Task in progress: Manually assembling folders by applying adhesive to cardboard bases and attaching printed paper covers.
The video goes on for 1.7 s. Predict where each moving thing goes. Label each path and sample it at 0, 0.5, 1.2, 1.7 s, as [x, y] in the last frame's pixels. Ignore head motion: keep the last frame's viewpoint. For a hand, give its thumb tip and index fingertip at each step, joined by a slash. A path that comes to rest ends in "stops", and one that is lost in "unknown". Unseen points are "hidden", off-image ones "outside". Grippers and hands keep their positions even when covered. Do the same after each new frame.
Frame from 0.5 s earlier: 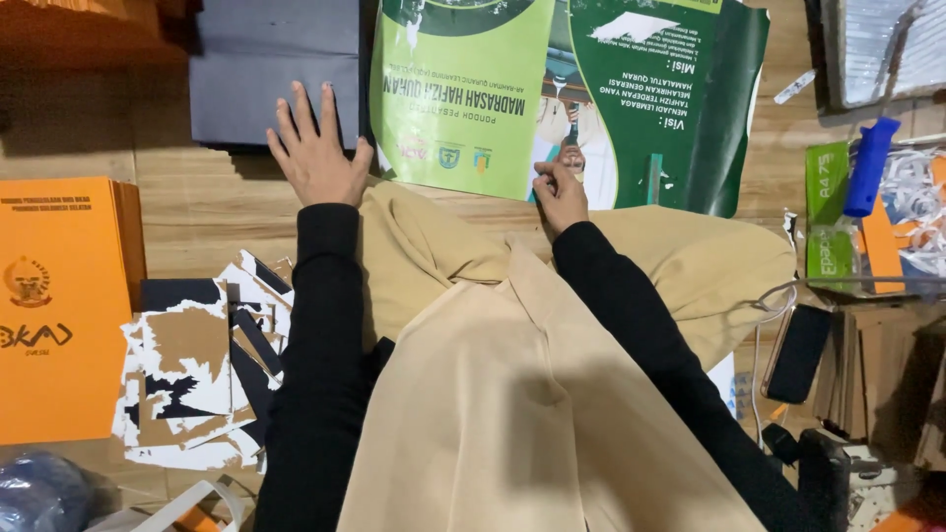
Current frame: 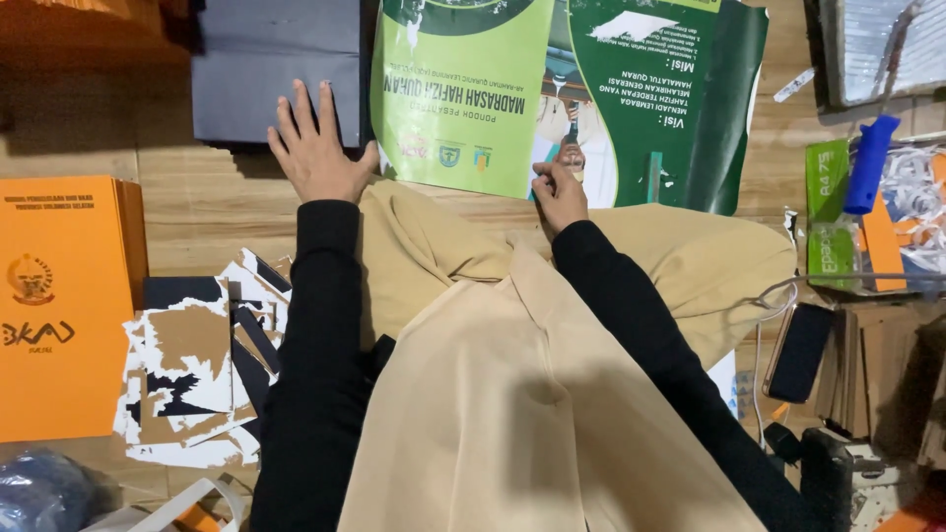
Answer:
left hand: [364, 144]/[323, 83] [353, 139]/[328, 84] [357, 132]/[255, 100] [347, 133]/[247, 92]

